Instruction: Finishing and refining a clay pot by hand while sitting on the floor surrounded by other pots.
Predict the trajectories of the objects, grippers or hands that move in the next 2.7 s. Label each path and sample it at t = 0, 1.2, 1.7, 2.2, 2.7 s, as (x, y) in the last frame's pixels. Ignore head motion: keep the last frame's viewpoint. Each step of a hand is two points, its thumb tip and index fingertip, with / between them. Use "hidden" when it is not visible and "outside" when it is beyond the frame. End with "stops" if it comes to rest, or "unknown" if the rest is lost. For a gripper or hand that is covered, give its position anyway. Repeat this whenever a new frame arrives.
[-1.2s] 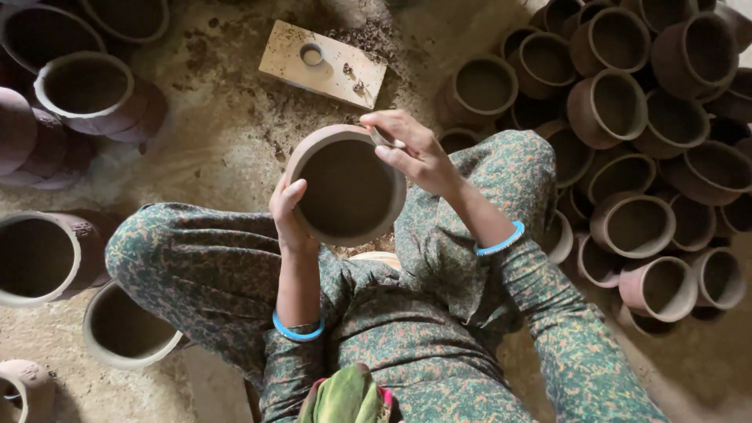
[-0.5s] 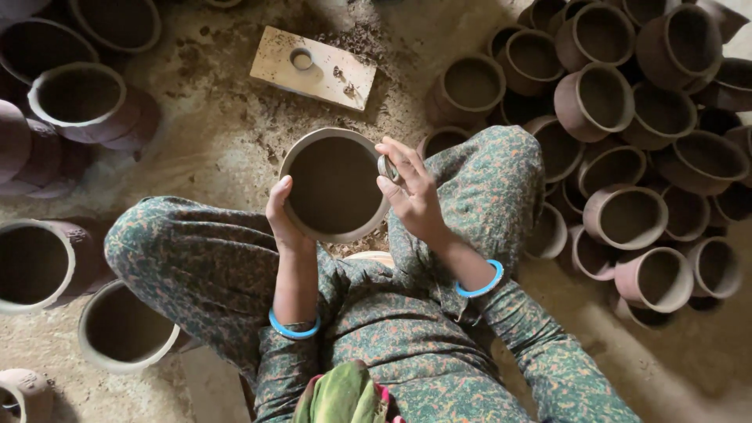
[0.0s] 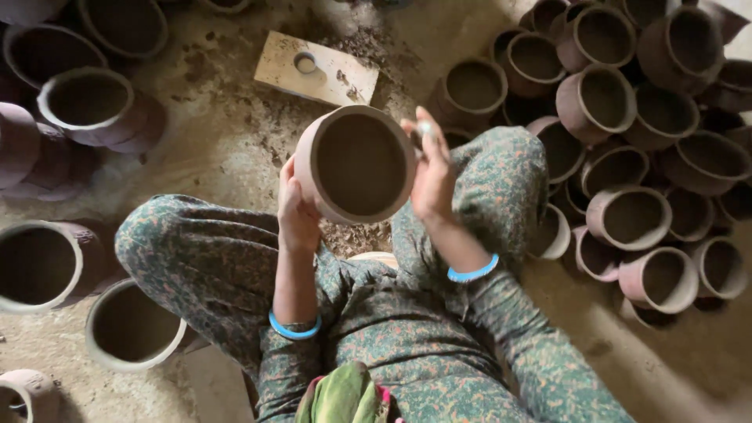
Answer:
round clay pot: (356, 165) (299, 155) (364, 172) (364, 187) (315, 165)
metal ring scraper: (424, 130) hidden (426, 141) (383, 136) (371, 182)
left hand: (295, 183)/(300, 149) (266, 187)/(276, 161) (314, 191)/(307, 151) (321, 192)/(324, 159) (279, 188)/(287, 162)
right hand: (430, 134)/(419, 113) (336, 218)/(341, 182) (429, 141)/(423, 122) (384, 139)/(364, 112) (364, 195)/(362, 161)

